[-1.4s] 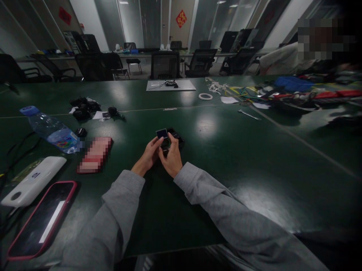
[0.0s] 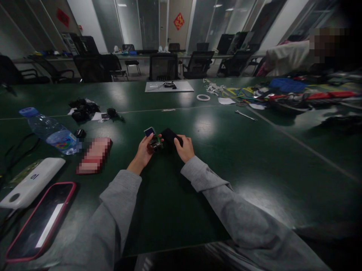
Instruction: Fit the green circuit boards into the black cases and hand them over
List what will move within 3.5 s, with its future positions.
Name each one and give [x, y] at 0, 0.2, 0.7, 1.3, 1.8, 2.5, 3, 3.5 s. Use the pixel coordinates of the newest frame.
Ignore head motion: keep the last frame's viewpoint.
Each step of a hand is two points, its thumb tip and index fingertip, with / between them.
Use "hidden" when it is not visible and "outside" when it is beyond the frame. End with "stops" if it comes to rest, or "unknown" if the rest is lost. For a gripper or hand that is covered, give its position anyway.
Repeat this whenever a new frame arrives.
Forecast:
green circuit board with small screen: [153, 139] [153, 139] [153, 139] [154, 139] [153, 139] [154, 139] [155, 135] [164, 136]
black plastic case: [171, 139] [171, 139] [171, 140] [174, 141] [209, 144] [291, 150] stops
left hand: [153, 134]/[155, 133] [154, 134]/[155, 133] [153, 134]/[155, 133] [153, 134]/[155, 133] [148, 132]/[156, 133] [146, 131]/[156, 134] [147, 132]/[156, 136] [150, 133]/[158, 133]
right hand: [175, 139]/[176, 137] [176, 138]/[176, 136] [176, 138]/[175, 136] [173, 146]/[178, 137] unknown

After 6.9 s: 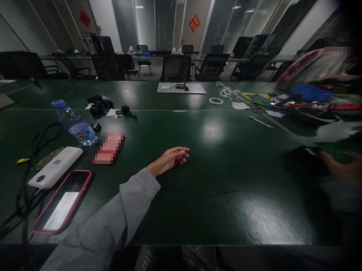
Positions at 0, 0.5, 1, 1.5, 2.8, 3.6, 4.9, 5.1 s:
green circuit board with small screen: hidden hidden [298, 148] [176, 138] [177, 142] [177, 142] [176, 146] [176, 146]
black plastic case: [308, 158] [298, 152] [293, 150] [175, 140] [177, 144] stops
left hand: [185, 152]/[189, 150] [185, 153]/[189, 150] [185, 152]/[188, 149] [177, 142]/[175, 138] [180, 147]/[178, 137] [179, 148]/[177, 137] [175, 140]/[175, 139] [174, 140]/[174, 139]

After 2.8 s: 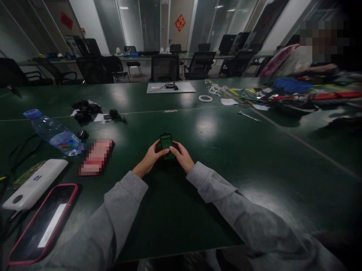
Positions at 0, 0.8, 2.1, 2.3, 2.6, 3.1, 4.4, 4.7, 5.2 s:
green circuit board with small screen: [166, 144] [167, 144] [166, 149] [166, 148] [166, 148] [169, 139] [156, 147] [155, 147] [158, 150]
black plastic case: [166, 146] [167, 146] [166, 149] [166, 148] [166, 148] [175, 138] [167, 142] [172, 139] [167, 143]
left hand: [170, 150]/[167, 138] [168, 151]/[167, 139] [163, 143]/[164, 141] [163, 143]/[164, 142] [163, 143]/[164, 141] [163, 142]/[163, 135] [145, 136]/[164, 138] [144, 136]/[163, 137] [157, 138]/[165, 140]
right hand: [170, 147]/[169, 142] [169, 148]/[168, 142] [169, 151]/[167, 141] [168, 150]/[167, 141] [168, 150]/[168, 141] [172, 144]/[179, 130] [167, 152]/[171, 135] [172, 146]/[175, 132] [169, 148]/[169, 136]

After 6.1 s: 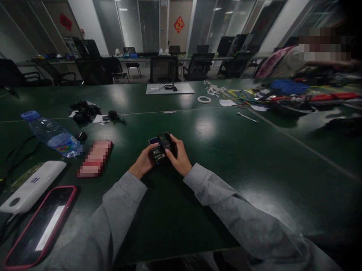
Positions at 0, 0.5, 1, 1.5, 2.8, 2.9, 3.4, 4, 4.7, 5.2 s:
green circuit board with small screen: [157, 151] [155, 151] [155, 151] [155, 151] [154, 149] [154, 149] [152, 146] [150, 142] [158, 144] [165, 143]
black plastic case: [168, 145] [166, 145] [166, 145] [166, 145] [174, 142] [175, 141] [181, 139] [181, 141] stops
left hand: [158, 144]/[162, 141] [157, 145]/[162, 140] [156, 144]/[162, 140] [156, 145]/[162, 140] [153, 139]/[158, 138] [151, 138]/[157, 138] [147, 137]/[154, 138] [157, 143]/[149, 135] [149, 139]/[156, 139] [159, 145]/[161, 136]
right hand: [167, 150]/[171, 135] [165, 151]/[168, 138] [164, 152]/[168, 138] [164, 151]/[168, 138] [172, 147]/[178, 137] [175, 144]/[179, 135] [186, 139]/[184, 136] [186, 140]/[189, 134] [163, 153]/[160, 139] [163, 153]/[169, 136]

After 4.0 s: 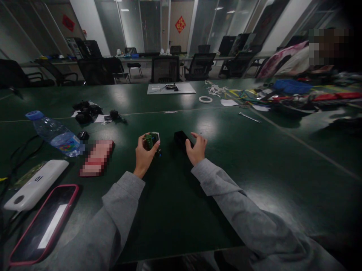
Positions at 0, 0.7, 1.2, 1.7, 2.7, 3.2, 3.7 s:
green circuit board with small screen: [152, 142] [160, 144] [166, 143] [173, 139] [161, 145] stops
black plastic case: [182, 141] [184, 142] [184, 142] [184, 142] [184, 142] [248, 149] [309, 155]
left hand: [159, 143]/[151, 135] [151, 139]/[157, 139] [161, 144]/[162, 136] [157, 143]/[161, 139] [160, 142]/[161, 145] stops
right hand: [188, 140]/[190, 134] [164, 153]/[162, 139] [164, 153]/[170, 136] [173, 142]/[176, 133] [179, 143]/[194, 128] unknown

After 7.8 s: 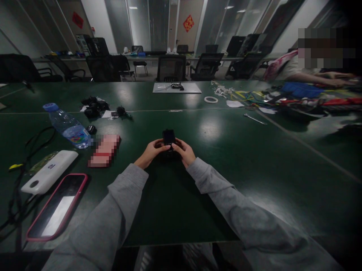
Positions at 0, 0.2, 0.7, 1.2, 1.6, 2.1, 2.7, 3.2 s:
black plastic case: [169, 140] [169, 140] [169, 140] [164, 146] [162, 144] [163, 145] [163, 145] [180, 134]
left hand: [169, 146]/[167, 140] [169, 147]/[167, 140] [166, 140]/[166, 138] [154, 134]/[171, 139] [152, 134]/[168, 137] [155, 135]/[170, 140] [150, 134]/[170, 139] [149, 134]/[165, 137]
right hand: [172, 145]/[172, 138] [172, 145]/[172, 139] [172, 144]/[173, 137] [168, 145]/[166, 141] [165, 152]/[175, 133] [164, 153]/[167, 138] [167, 152]/[170, 136] [181, 143]/[188, 129]

